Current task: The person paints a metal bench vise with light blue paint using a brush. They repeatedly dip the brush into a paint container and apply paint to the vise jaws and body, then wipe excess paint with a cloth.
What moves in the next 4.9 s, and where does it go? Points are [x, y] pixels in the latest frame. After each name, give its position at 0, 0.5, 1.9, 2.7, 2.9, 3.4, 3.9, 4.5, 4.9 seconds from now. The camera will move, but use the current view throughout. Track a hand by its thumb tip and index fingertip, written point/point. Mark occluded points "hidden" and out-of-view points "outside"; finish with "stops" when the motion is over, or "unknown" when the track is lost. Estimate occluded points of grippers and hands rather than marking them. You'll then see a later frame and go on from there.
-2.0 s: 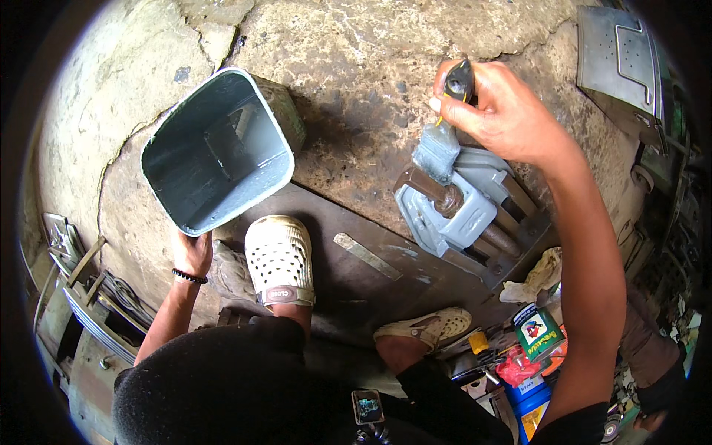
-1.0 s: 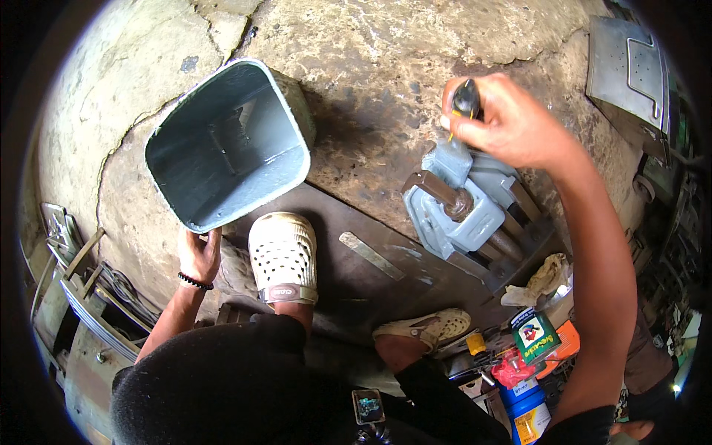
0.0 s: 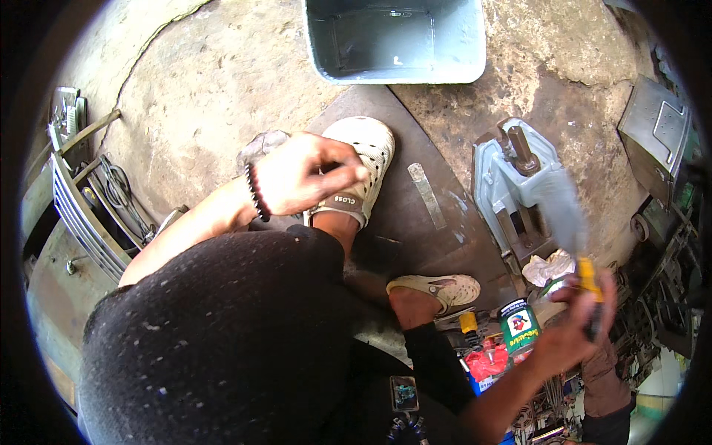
paintbrush with yellow and black handle: [578, 254] [442, 158] [478, 149] [455, 166] [455, 135] [480, 147] [468, 196] [459, 141] [478, 124]
left hand: [358, 176]/[353, 176] [437, 172]/[430, 166] [475, 145]/[464, 157] [452, 158]/[447, 173] [448, 134]/[434, 135] [474, 145]/[452, 154] [458, 191]/[450, 201] [451, 152]/[445, 145] [471, 133]/[467, 124]
right hand: [592, 292]/[602, 269] [374, 229]/[403, 195] [436, 297]/[445, 283] [432, 320]/[453, 299] [421, 315]/[441, 292] stops

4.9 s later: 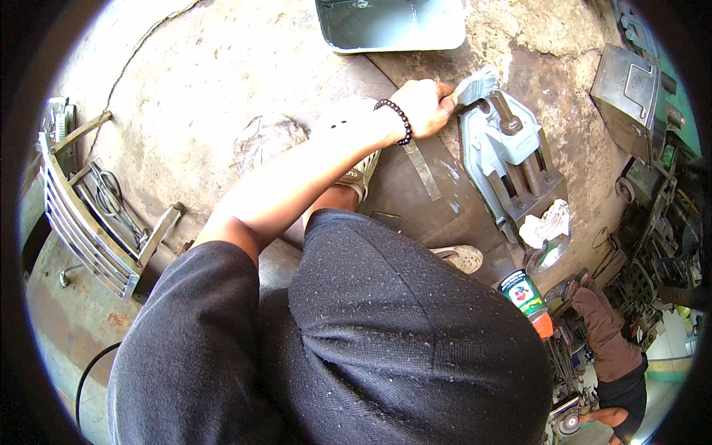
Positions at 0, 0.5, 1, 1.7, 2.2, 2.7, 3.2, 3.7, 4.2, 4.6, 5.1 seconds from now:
paintbrush with yellow and black handle: [462, 93] [455, 73] [471, 96] [467, 114] [471, 99] [466, 116] [461, 120] [439, 114] [435, 157] [447, 140] [457, 133]
left hand: [456, 100]/[451, 96] [440, 91]/[442, 68] [464, 107]/[463, 98] [458, 119]/[456, 114] [461, 107]/[459, 100] [451, 120]/[446, 119] [447, 113]/[440, 125] [428, 121]/[425, 117] [417, 167]/[432, 150] [428, 158]/[441, 135] [437, 150]/[447, 128]
right hand: [433, 282]/[450, 261] [429, 281]/[445, 258] [427, 281]/[443, 260] [428, 282]/[445, 259] [428, 281]/[445, 260] [424, 281]/[441, 259] [429, 279]/[445, 258] [429, 282]/[445, 260] [427, 279]/[443, 261] [421, 279]/[437, 260] [418, 275]/[428, 260]

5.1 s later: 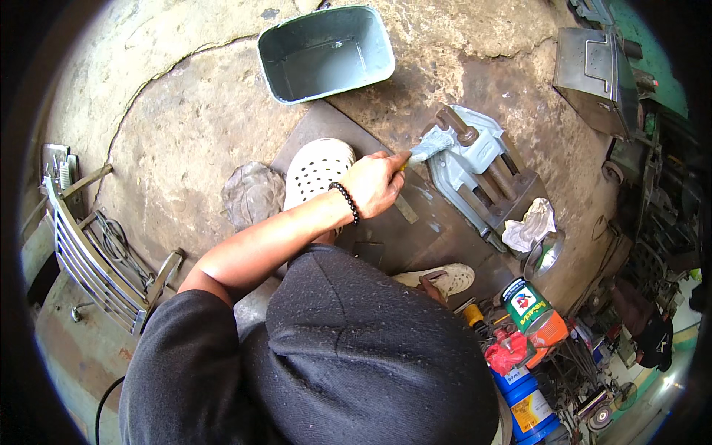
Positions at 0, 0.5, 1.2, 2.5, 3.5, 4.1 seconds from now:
paintbrush with yellow and black handle: [416, 155] [428, 168] [414, 222] [432, 167] [443, 207] [434, 194]
left hand: [399, 175]/[407, 152] [408, 185]/[418, 169] [395, 230]/[404, 220] [365, 217]/[375, 215] stops
right hand: [409, 298]/[418, 281] [407, 298]/[416, 281] [405, 294]/[419, 271] [429, 175]/[432, 157] [441, 210]/[443, 195] [427, 195]/[435, 182]

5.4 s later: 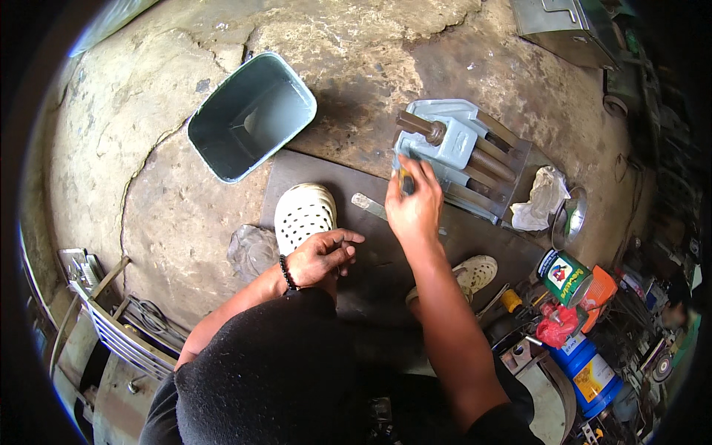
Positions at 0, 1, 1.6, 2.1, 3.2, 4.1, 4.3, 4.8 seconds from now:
paintbrush with yellow and black handle: [403, 174] [403, 170] [372, 159] [404, 170] [427, 162] [437, 226] [428, 210] [429, 204]
right hand: [398, 174]/[402, 159] [401, 174]/[400, 156] [379, 179]/[377, 161] [399, 177]/[399, 159] [423, 165]/[424, 156] [434, 233]/[433, 216] [425, 219]/[422, 201] [428, 221]/[426, 200]

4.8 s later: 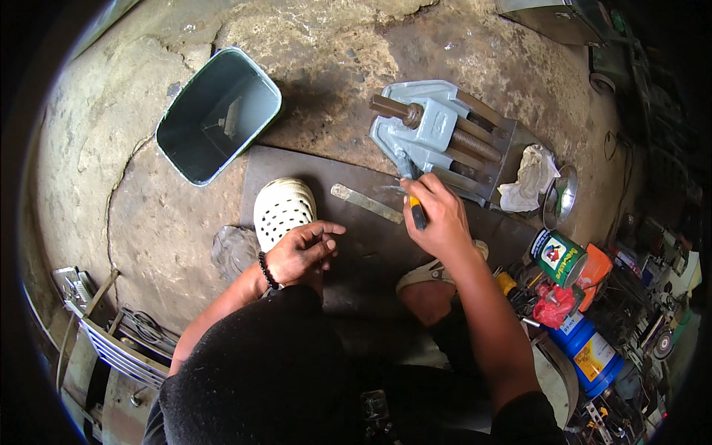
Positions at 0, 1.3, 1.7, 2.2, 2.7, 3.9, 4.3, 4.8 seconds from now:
paintbrush with yellow and black handle: [411, 190] [544, 291] [547, 284] [516, 274] [520, 270] [586, 241] [574, 237] [570, 236]
crumpled white cloth: [530, 179] [530, 179] [530, 179] [530, 179] [530, 179] [535, 186] [544, 108] [492, 43]
right hand: [411, 208]/[407, 186] [538, 300]/[543, 285] [554, 288]/[551, 273] [529, 284]/[524, 268] [531, 280]/[530, 269] [598, 271]/[597, 248] [589, 264]/[584, 242] [586, 262]/[579, 240]

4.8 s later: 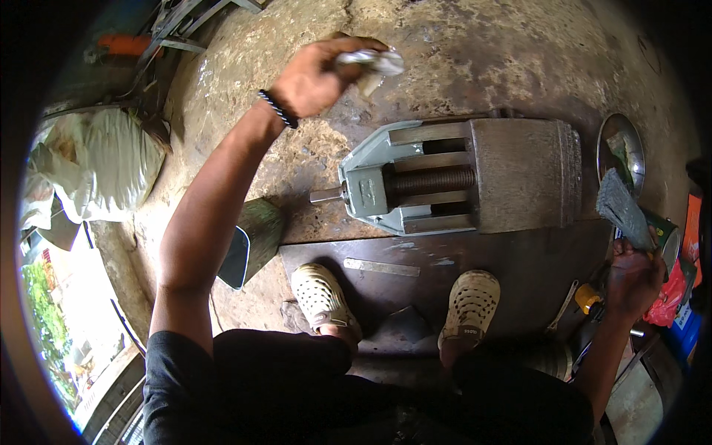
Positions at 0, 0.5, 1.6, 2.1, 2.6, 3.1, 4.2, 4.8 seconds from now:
paintbrush with yellow and black handle: [634, 225] [624, 216] [622, 228] [618, 225] [617, 230] [613, 232] [610, 235] [607, 234]
crumpled white cloth: [373, 65] [431, 116] [406, 127] [399, 127] [375, 108] [413, 153] [416, 144] [408, 154]
left hand: [366, 59]/[385, 44] [421, 119]/[431, 123] [407, 137]/[412, 137] [386, 129]/[411, 133] [358, 115]/[388, 119] [410, 154]/[419, 151] [424, 147]/[431, 138] [408, 154]/[416, 141]
right hand: [661, 258]/[648, 225] [656, 247]/[640, 218] [652, 258]/[639, 229] [648, 255]/[634, 225] [647, 255]/[633, 227] [644, 256]/[630, 229] [641, 258]/[626, 231] [638, 257]/[624, 231]

